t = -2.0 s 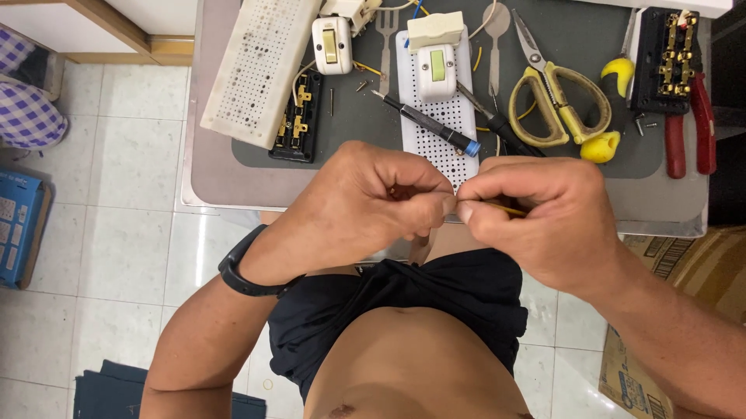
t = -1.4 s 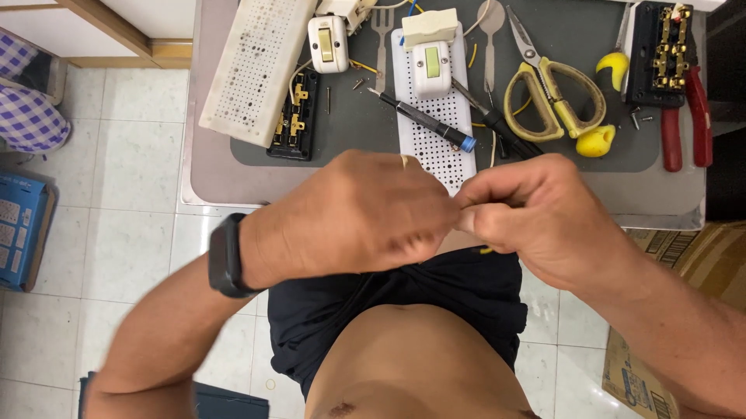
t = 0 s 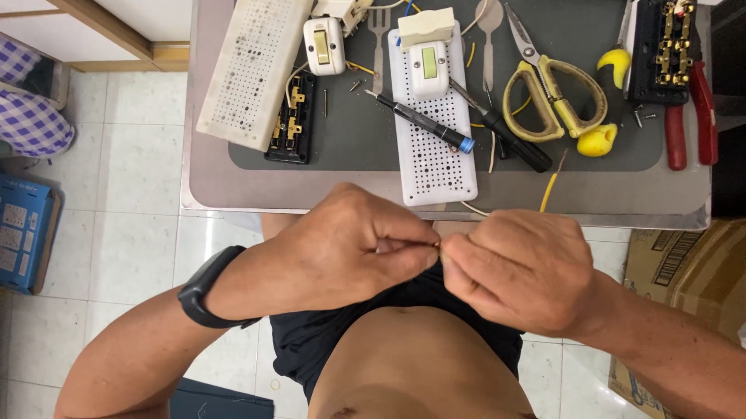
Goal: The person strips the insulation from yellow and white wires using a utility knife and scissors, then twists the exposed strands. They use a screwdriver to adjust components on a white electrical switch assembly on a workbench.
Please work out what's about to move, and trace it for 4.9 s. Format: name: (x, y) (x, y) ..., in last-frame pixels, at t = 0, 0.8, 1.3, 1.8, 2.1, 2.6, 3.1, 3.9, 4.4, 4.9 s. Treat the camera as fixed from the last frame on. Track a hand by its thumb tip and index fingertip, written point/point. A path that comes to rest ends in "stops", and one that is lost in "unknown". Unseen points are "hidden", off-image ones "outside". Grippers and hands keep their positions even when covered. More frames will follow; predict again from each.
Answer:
short yellow wire: (548, 193) (476, 274) (463, 228) (556, 206) (445, 217) (363, 218) (342, 189) (345, 191) (370, 144) (380, 159)
precision screwdriver with blue cap: (422, 121) (422, 121) (422, 121) (422, 121) (422, 121) (422, 121) (422, 121) (444, 168) (445, 180) (446, 192)
left hand: (433, 256)/(438, 270) (437, 254)/(420, 270) (436, 224)/(451, 222) (441, 221)/(450, 224) (425, 208)/(428, 215) (367, 183)/(380, 192) (344, 168)/(358, 169) (352, 150)/(378, 136) (362, 154)/(383, 131) (363, 153)/(384, 147)
right hand: (465, 230)/(470, 258) (457, 264)/(454, 277) (476, 221)/(466, 226) (467, 219)/(459, 214) (450, 221)/(455, 227) (507, 136)/(513, 126) (505, 101)/(491, 92) (472, 182)/(476, 165) (470, 192)/(476, 179) (458, 201)/(468, 182)

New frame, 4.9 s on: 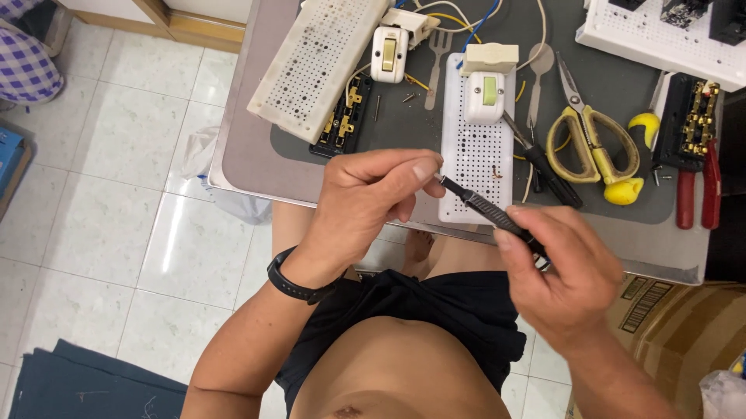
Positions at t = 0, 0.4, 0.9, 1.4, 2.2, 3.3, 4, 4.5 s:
short yellow wire: (437, 173) hidden hidden hidden (461, 188) hidden (469, 176) (429, 242)
precision screwdriver with blue cap: (495, 215) (482, 231) (481, 231) (480, 232) (486, 237) (489, 248) (491, 241) (538, 238)
left hand: (425, 165)/(441, 163) (439, 181)/(449, 166) (440, 178)/(448, 166) (453, 187)/(462, 187) (447, 191)/(467, 182) (468, 215)/(474, 201) (455, 182)/(463, 174) (446, 179)/(461, 176)
right hand: (501, 226)/(515, 210) (481, 244)/(499, 221) (490, 245)/(485, 247) (490, 240)/(475, 246) (505, 239)/(466, 249) (485, 262)/(481, 253) (497, 250)/(481, 251) (509, 241)/(501, 245)

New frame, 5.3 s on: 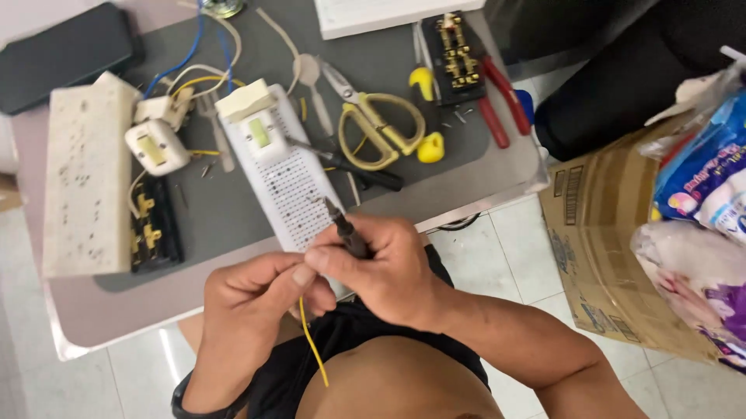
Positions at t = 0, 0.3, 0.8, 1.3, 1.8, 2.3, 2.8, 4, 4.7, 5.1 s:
short yellow wire: (309, 332) (338, 305) (408, 77) (415, 72) stops
short white wire: (357, 240) (357, 240) (357, 240) (357, 240) (357, 240) (296, 199) (300, 279) (255, 271) (242, 358) (265, 289)
precision screwdriver with blue cap: (352, 240) (409, 221) (617, 173) (527, 218) (365, 238) (348, 242) (357, 243) (242, 255) (121, 242) (121, 242)
left hand: (311, 269)/(326, 275) (343, 277)/(350, 277) (395, 41)/(386, 76) unknown
right hand: (306, 254)/(311, 271) (351, 236)/(354, 245) (548, 175)/(540, 168) (504, 209)/(495, 206) (369, 230)/(367, 203) (348, 237)/(350, 211) (358, 228)/(343, 209) (284, 241)/(296, 248) (247, 246)/(233, 239) (258, 214)/(250, 210)

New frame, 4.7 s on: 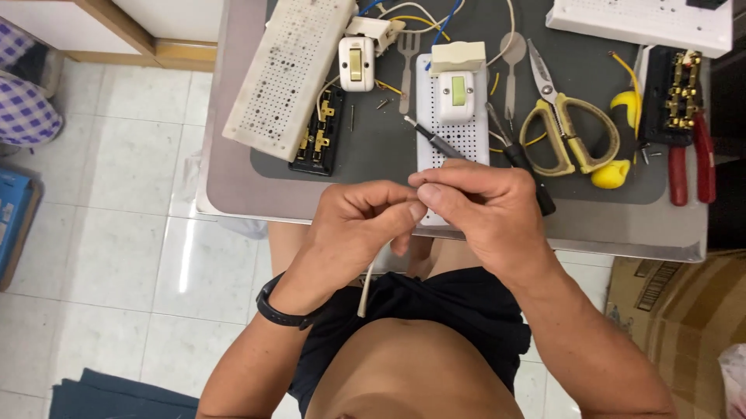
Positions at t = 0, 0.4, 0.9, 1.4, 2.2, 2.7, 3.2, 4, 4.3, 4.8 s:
short white wire: (367, 285) (411, 235) (442, 212) (419, 225) (368, 168) (386, 186) (398, 176) (395, 181) (393, 185) (393, 172)
left hand: (418, 206)/(433, 203) (425, 207)/(436, 209) (448, 221)/(457, 224) (443, 211)/(455, 224) (362, 181)/(364, 200) (387, 196)/(404, 209) (411, 191)/(419, 172) (399, 192)/(401, 184) (394, 194)/(401, 187) (394, 179)/(399, 170)
right hand: (429, 189)/(419, 177) (452, 165)/(440, 158) (447, 191)/(429, 193) (451, 183)/(437, 178) (420, 140)/(409, 146) (390, 173)/(382, 171) (407, 162)/(404, 166) (402, 167)/(397, 168) (398, 165)/(393, 170) (402, 149)/(396, 158)

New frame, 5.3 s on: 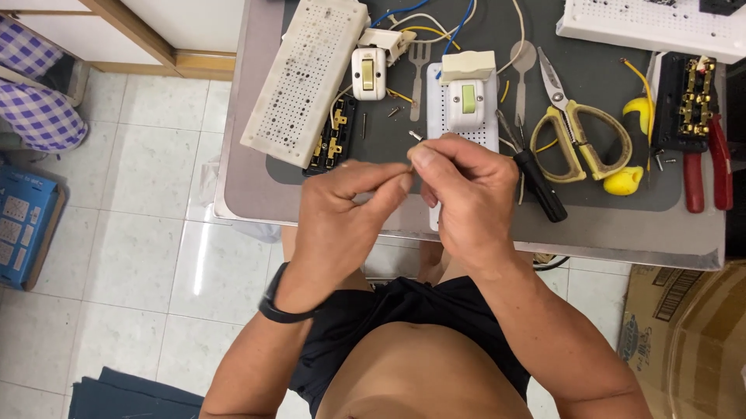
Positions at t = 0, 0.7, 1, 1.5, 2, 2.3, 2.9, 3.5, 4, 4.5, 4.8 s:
short white wire: (411, 169) (390, 171) (393, 169) (388, 190) (359, 168) (355, 194) (389, 179) (400, 189) (401, 190) (409, 189) (412, 185)
left hand: (411, 178)/(414, 168) (383, 191)/(395, 197) (380, 183)/(398, 181) (384, 193)/(371, 221) (359, 174)/(345, 208) (339, 198)/(344, 207) (387, 184)/(401, 192) (397, 192)/(400, 219) (402, 196)/(402, 223) (409, 199)/(421, 210) (401, 185)/(412, 198)
right hand: (415, 150)/(409, 152) (473, 93)/(462, 99) (408, 177)/(396, 148) (438, 157)/(444, 191) (375, 176)/(378, 159) (432, 163)/(459, 177) (393, 166)/(417, 209) (405, 173)/(437, 214) (404, 173)/(448, 215) (411, 169)/(455, 212) (412, 163)/(450, 215)

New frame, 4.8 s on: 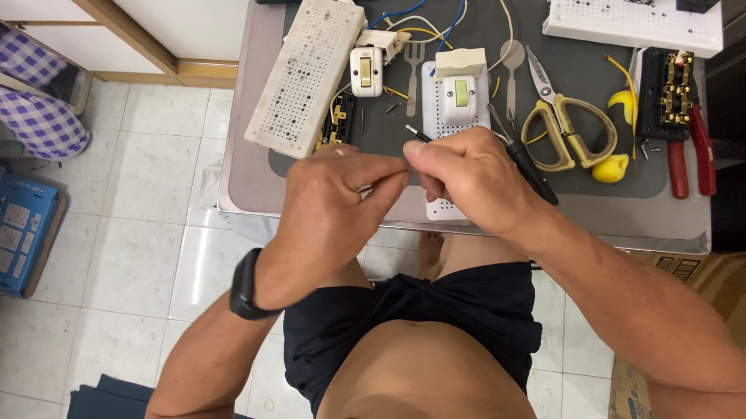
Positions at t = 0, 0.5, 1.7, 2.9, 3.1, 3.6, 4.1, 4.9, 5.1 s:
short white wire: (409, 169) (416, 159) (422, 169) (415, 162) (420, 162) (423, 165) (449, 186) (465, 185) (465, 184)
left hand: (399, 169)/(409, 181) (404, 169)/(419, 164) (412, 179)/(423, 193) (410, 174)/(421, 172) (416, 172)/(430, 173) (415, 170)/(426, 161) (414, 184)/(422, 197) (435, 182)/(443, 186) (437, 181)/(441, 186)
right hand: (409, 148)/(446, 196) (419, 134)/(454, 195) (438, 141)/(409, 138) (450, 139)/(445, 152) (440, 149)/(435, 150) (432, 157)/(432, 150) (434, 175)/(436, 157) (446, 172)/(449, 178) (446, 174)/(447, 176)

